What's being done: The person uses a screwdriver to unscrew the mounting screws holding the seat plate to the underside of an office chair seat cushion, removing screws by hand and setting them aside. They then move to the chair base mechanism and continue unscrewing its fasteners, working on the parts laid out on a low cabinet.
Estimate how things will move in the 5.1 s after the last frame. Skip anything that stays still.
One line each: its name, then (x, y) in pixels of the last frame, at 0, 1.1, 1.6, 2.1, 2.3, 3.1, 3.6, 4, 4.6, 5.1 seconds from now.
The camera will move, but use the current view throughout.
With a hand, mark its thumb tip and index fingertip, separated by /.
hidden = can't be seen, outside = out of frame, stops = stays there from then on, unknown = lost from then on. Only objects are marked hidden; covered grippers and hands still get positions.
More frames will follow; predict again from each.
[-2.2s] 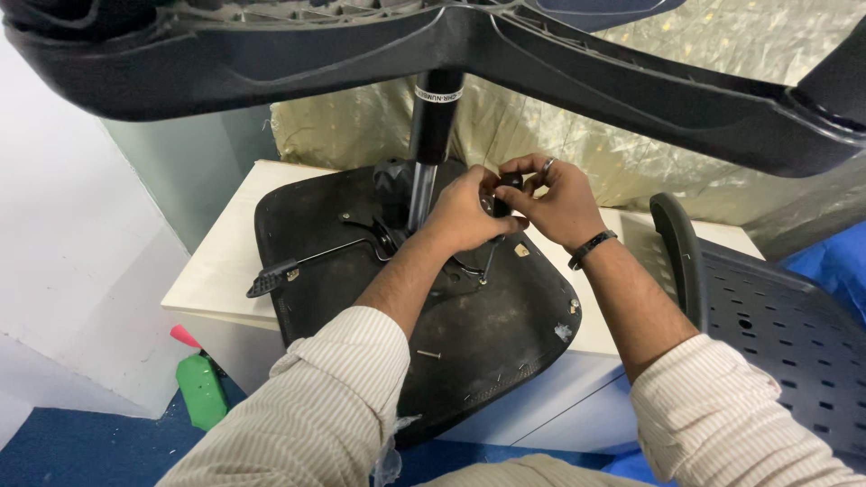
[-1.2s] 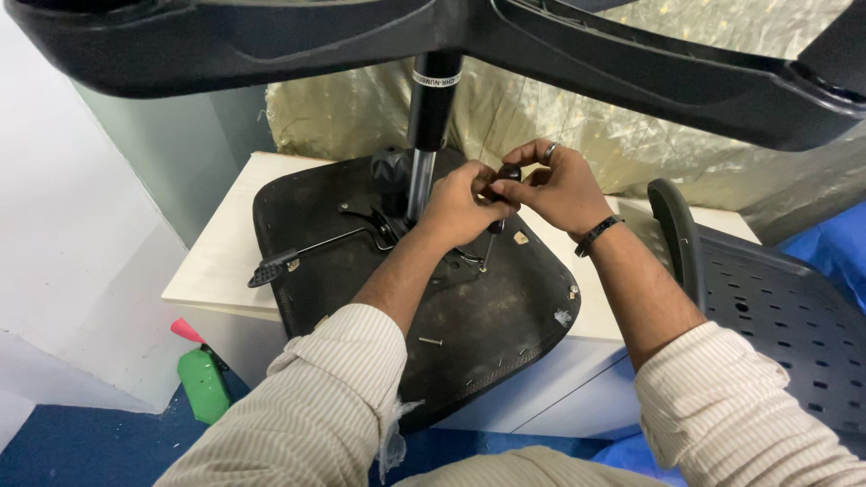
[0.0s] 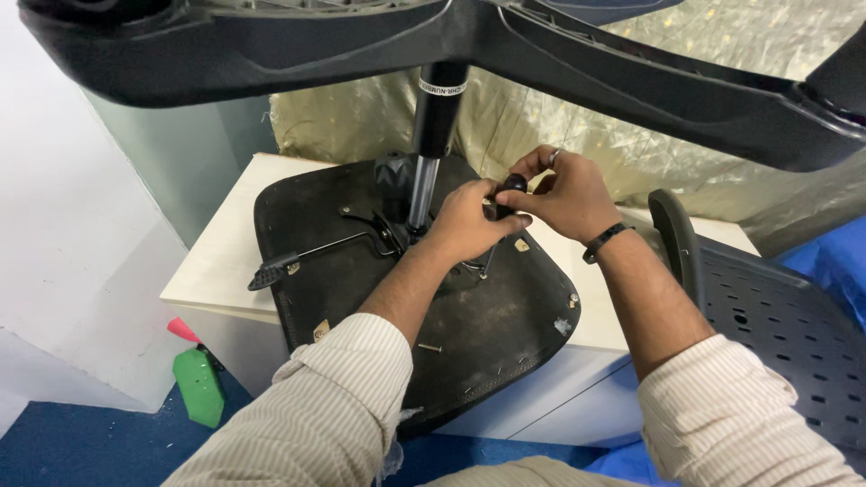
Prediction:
left hand: (518, 222)/(502, 203) (516, 208)/(501, 179) (504, 206)/(495, 155) (506, 203)/(498, 156) (508, 206)/(493, 154) (512, 208)/(496, 171) (516, 215)/(501, 198) (511, 216)/(499, 202) (514, 220)/(504, 206) (514, 217)/(502, 195)
right hand: (509, 199)/(519, 177) (507, 195)/(513, 166) (500, 191)/(513, 161) (500, 192)/(513, 162) (506, 187)/(512, 163) (500, 187)/(506, 166) (495, 187)/(504, 173) (496, 194)/(505, 174) (498, 193)/(505, 164) (497, 189)/(509, 171)

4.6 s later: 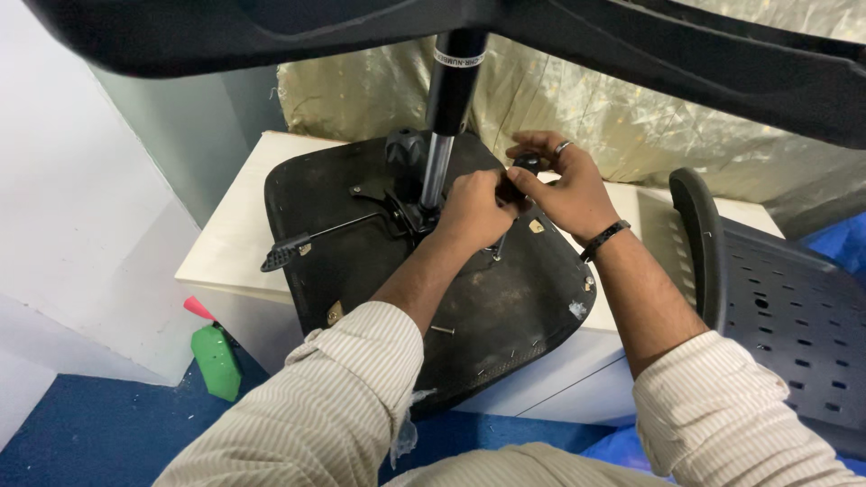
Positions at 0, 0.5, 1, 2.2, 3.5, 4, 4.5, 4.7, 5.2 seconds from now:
left hand: (526, 202)/(516, 188) (527, 199)/(514, 176) (517, 201)/(511, 184) (536, 188)/(520, 166) (523, 194)/(515, 173) (524, 199)/(516, 171) (532, 197)/(511, 151) (524, 189)/(515, 154) (529, 208)/(519, 183)
right hand: (511, 174)/(519, 143) (509, 170)/(523, 150) (520, 169)/(524, 144) (529, 161)/(534, 143) (523, 170)/(522, 143) (520, 184)/(519, 152) (521, 174)/(532, 147) (522, 171)/(533, 143) (520, 180)/(528, 149)

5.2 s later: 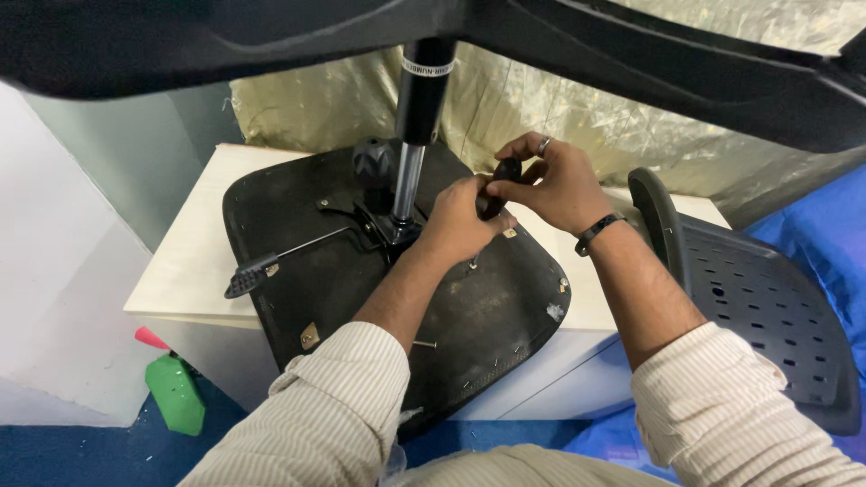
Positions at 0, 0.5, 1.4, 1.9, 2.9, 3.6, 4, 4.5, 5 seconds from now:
black-handled screwdriver: (491, 208) (492, 204) (503, 207) (511, 206) (507, 207) (516, 214) (553, 258) (544, 254) (539, 276)
left hand: (506, 216)/(495, 192) (505, 212)/(493, 187) (521, 221)/(502, 179) (530, 223)/(508, 189) (517, 197)/(510, 176) (495, 244)/(490, 221) (355, 311)/(335, 286) (346, 353)/(296, 333) (329, 330)/(284, 319)
right hand: (497, 190)/(502, 159) (502, 186)/(502, 151) (500, 194)/(525, 178) (515, 191)/(527, 178) (508, 176)/(511, 158) (511, 172)/(553, 199) (574, 262)/(594, 253) (553, 275)/(559, 263) (546, 296)/(552, 281)

